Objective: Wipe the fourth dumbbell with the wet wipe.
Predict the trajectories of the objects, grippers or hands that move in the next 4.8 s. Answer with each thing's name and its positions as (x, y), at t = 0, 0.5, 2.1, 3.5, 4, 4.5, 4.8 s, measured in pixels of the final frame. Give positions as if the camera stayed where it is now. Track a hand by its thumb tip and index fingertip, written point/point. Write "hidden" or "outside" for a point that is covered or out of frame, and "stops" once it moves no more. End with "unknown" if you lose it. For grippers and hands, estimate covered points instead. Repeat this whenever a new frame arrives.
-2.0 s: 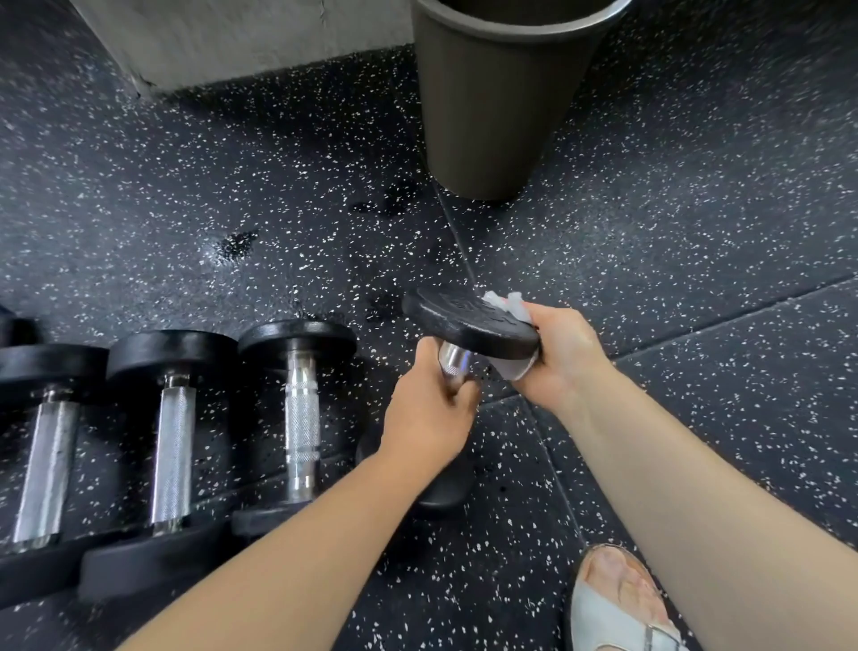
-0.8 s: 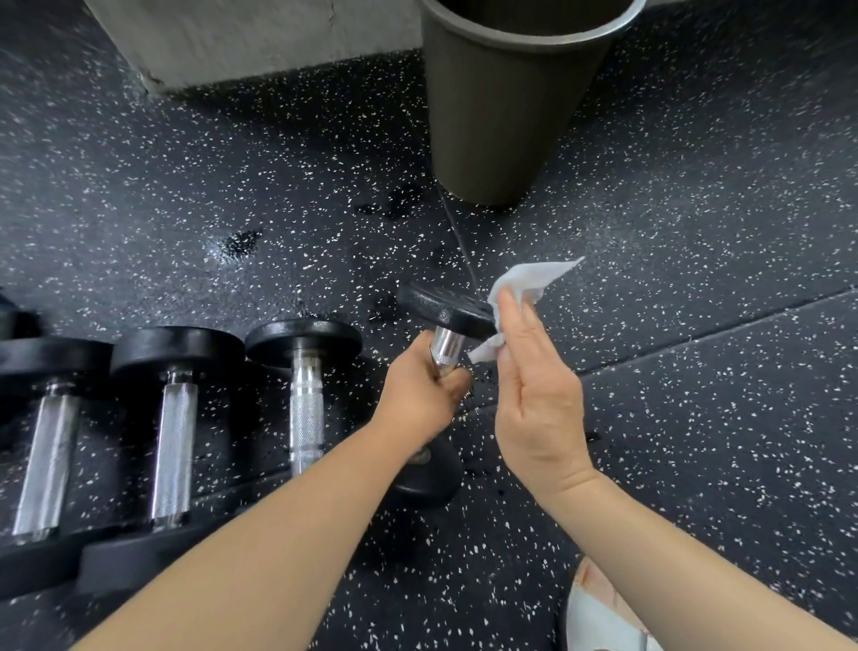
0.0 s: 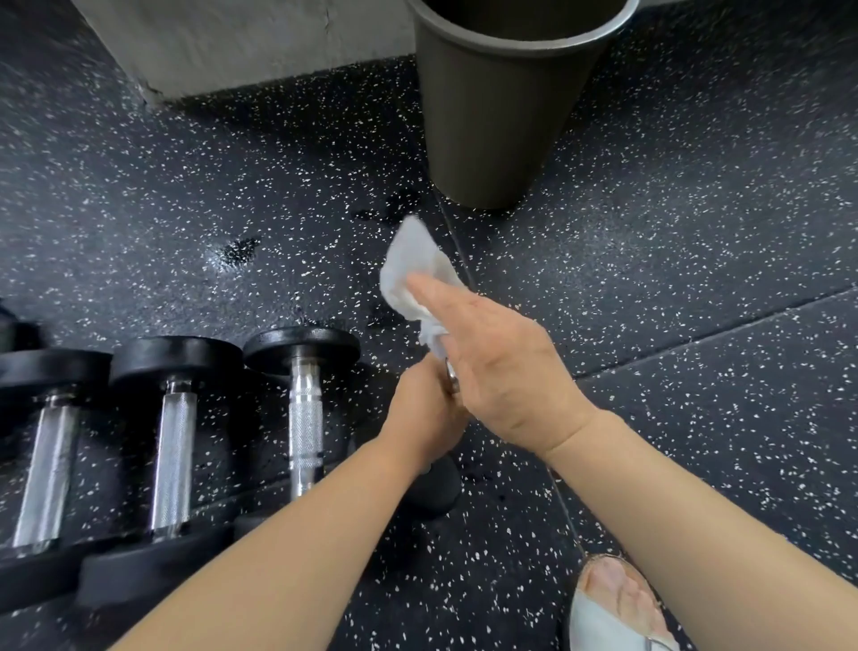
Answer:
small black dumbbell with chrome handle: (441, 392) (455, 400) (426, 385) (430, 394) (428, 391) stops
white wet wipe: (417, 275) (415, 314) (504, 331) (383, 279) (456, 303) (399, 281) (496, 330)
left hand: (468, 383)/(464, 390) (474, 402)/(476, 391) (451, 365)/(447, 354) (448, 389)/(445, 381) (447, 381)/(444, 376) (401, 361)/(411, 371) (445, 372)/(438, 361)
right hand: (447, 333)/(417, 285) (435, 295)/(415, 315) (488, 309)/(470, 299) (398, 297)/(364, 297) (473, 329)/(440, 320) (426, 289)/(425, 315) (495, 322)/(487, 337)

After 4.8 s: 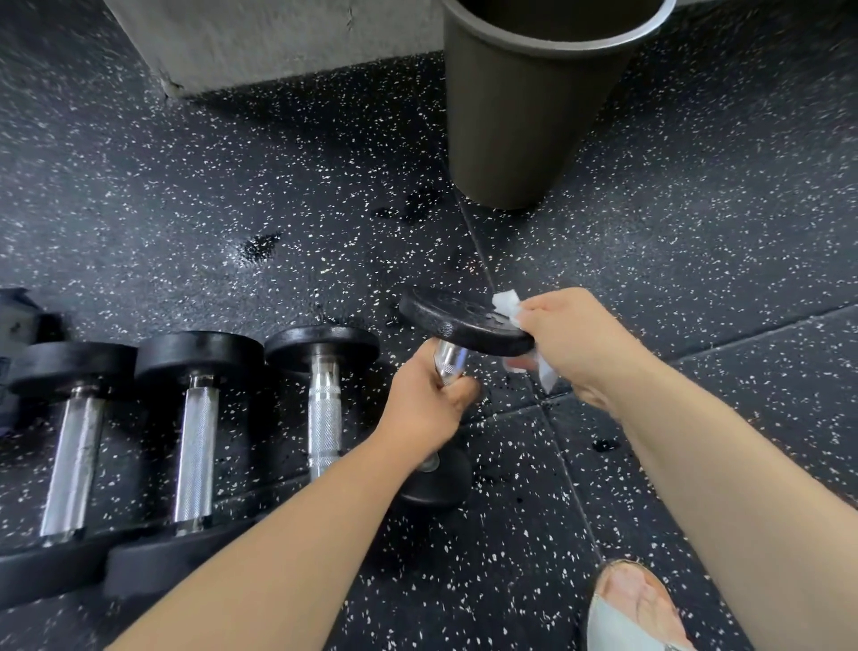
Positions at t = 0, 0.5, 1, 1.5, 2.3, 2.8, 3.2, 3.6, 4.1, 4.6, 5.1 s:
small black dumbbell with chrome handle: (445, 389) (467, 408) (443, 399) (447, 401) (514, 398) (443, 427) (449, 434) (450, 445) (452, 452) (475, 436) (465, 424)
white wet wipe: (521, 333) (565, 351) (573, 354) (576, 376) (658, 362) (561, 394) (493, 379) (482, 372) (492, 379) (542, 363) (516, 350)
left hand: (467, 373)/(464, 362) (489, 389)/(480, 382) (425, 401)/(432, 401) (440, 398)/(455, 397) (542, 407)/(519, 408) (470, 396)/(433, 398) (474, 409)/(454, 398) (475, 428)/(467, 395) (476, 439)/(467, 408) (528, 426)/(504, 388) (512, 407)/(490, 406)
right hand: (520, 324)/(513, 339) (570, 347)/(562, 338) (582, 355)/(574, 340) (579, 373)/(571, 360) (666, 364)/(660, 346) (562, 381)/(551, 360) (491, 359)/(485, 358) (483, 335)/(480, 345) (482, 340)/(473, 343) (527, 319)/(513, 327) (550, 293)/(482, 316)

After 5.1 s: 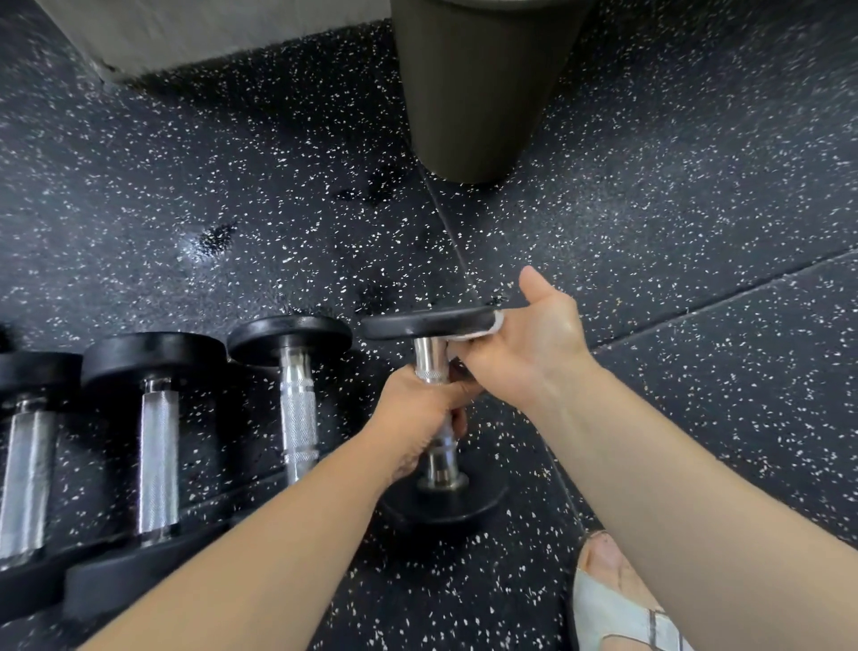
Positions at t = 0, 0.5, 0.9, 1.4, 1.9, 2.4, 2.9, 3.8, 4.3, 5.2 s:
small black dumbbell with chrome handle: (437, 409) (441, 421) (433, 415) (416, 430) (419, 429) (421, 417) (423, 419) (415, 415) (409, 418) (420, 432)
white wet wipe: (485, 329) (455, 314) (478, 348) (458, 353) (460, 354) (453, 341) (462, 350) (446, 317) (436, 329) (437, 320)
left hand: (484, 388)/(462, 388) (474, 396)/(440, 379) (471, 385)/(447, 362) (445, 410)/(435, 409) (473, 399)/(420, 385) (455, 402)/(442, 395) (457, 405)/(448, 400) (448, 398)/(437, 393) (439, 403)/(431, 400) (462, 396)/(434, 393)
right hand: (515, 267)/(449, 296) (470, 315)/(455, 307) (490, 275)/(453, 286) (490, 276)/(433, 303) (493, 275)/(441, 312) (494, 259)/(423, 297) (497, 271)/(431, 312) (448, 301)/(427, 308) (436, 312)/(413, 344) (451, 318)/(437, 316)

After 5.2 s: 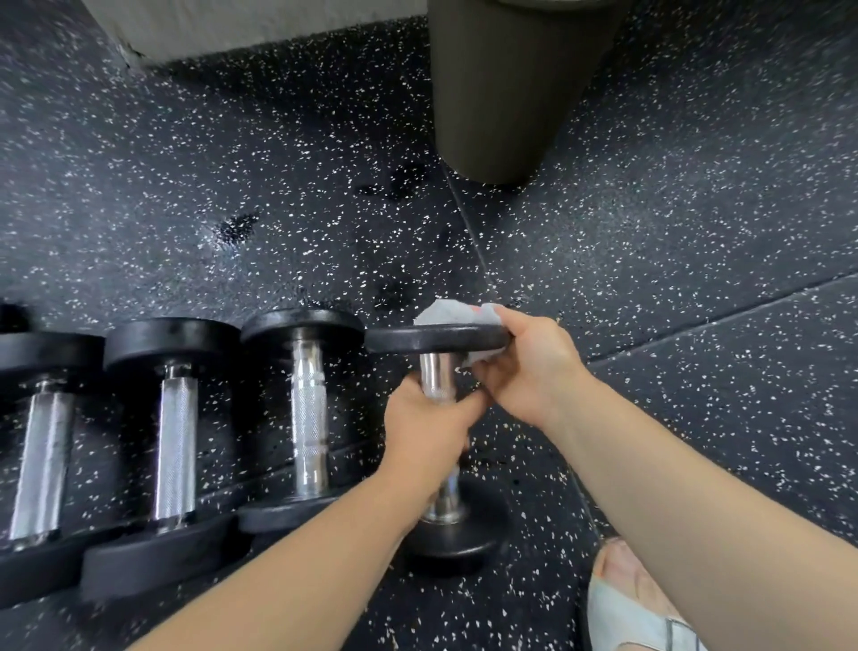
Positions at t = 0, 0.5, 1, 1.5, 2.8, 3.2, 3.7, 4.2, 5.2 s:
small black dumbbell with chrome handle: (441, 430) (436, 436) (429, 435) (450, 411) (450, 411) (456, 408) (464, 414) stops
white wet wipe: (463, 318) (475, 329) (481, 349) (502, 305) (513, 326) (525, 317) (475, 301) (461, 318) (422, 305)
left hand: (484, 395)/(455, 391) (478, 425)/(453, 414) (467, 408)/(432, 389) (500, 392)/(484, 391) (498, 377)/(482, 391) (501, 384)/(484, 391) (501, 397)/(492, 398) (503, 396)/(494, 398) (495, 396)/(486, 395)
right hand: (476, 316)/(464, 314) (478, 326)/(467, 324) (474, 344)/(478, 333) (501, 306)/(486, 299) (506, 307)/(484, 307) (523, 306)/(527, 357) (476, 310)/(455, 307) (470, 331)/(436, 328) (430, 311)/(391, 309)

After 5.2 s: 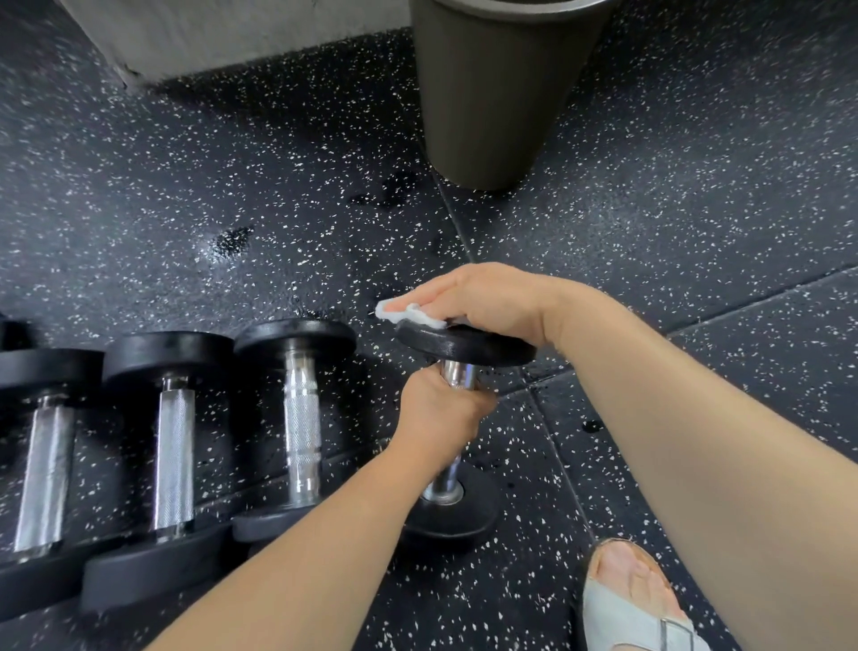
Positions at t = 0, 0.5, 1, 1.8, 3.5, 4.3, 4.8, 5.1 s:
small black dumbbell with chrome handle: (452, 421) (451, 417) (448, 411) (445, 411) (436, 423) (437, 411) (437, 411) (451, 410)
white wet wipe: (409, 314) (466, 320) (513, 325) (462, 306) (502, 378) (501, 370) (532, 393) (563, 395)
left hand: (485, 401)/(476, 400) (487, 394)/(474, 393) (477, 394)/(470, 394) (472, 392)/(459, 393) (468, 399)/(452, 396) (452, 391)/(427, 398) (432, 415)/(452, 412) (441, 413)/(452, 417)

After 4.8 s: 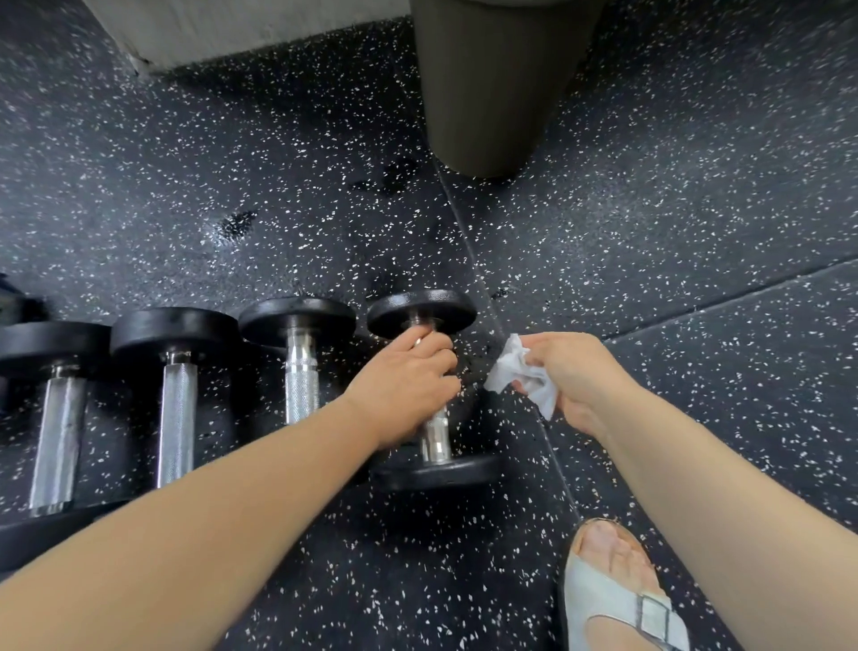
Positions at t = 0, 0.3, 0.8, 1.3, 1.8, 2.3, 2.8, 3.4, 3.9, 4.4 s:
small black dumbbell with chrome handle: (429, 391) (442, 390) (469, 375) (477, 392) (439, 406) (440, 405) (439, 386) (420, 403) (415, 417) (411, 417)
white wet wipe: (521, 375) (553, 378) (598, 388) (589, 368) (529, 361) (475, 329) (475, 300) (457, 321) (465, 324) (462, 317)
left hand: (424, 395)/(443, 392) (432, 392)/(443, 397) (478, 382)/(479, 375) (523, 382)/(501, 385) (473, 389)/(452, 393) (463, 404)/(457, 378) (461, 385)/(446, 361) (440, 406)/(431, 389) (436, 415)/(422, 396) (430, 418)/(417, 400)
right hand: (530, 366)/(508, 356) (565, 369)/(541, 358) (605, 380)/(589, 370) (595, 356)/(592, 346) (534, 359)/(524, 353) (480, 335)/(473, 318) (473, 299)/(471, 277) (442, 310)/(449, 291) (464, 332)/(457, 303) (456, 335)/(449, 310)

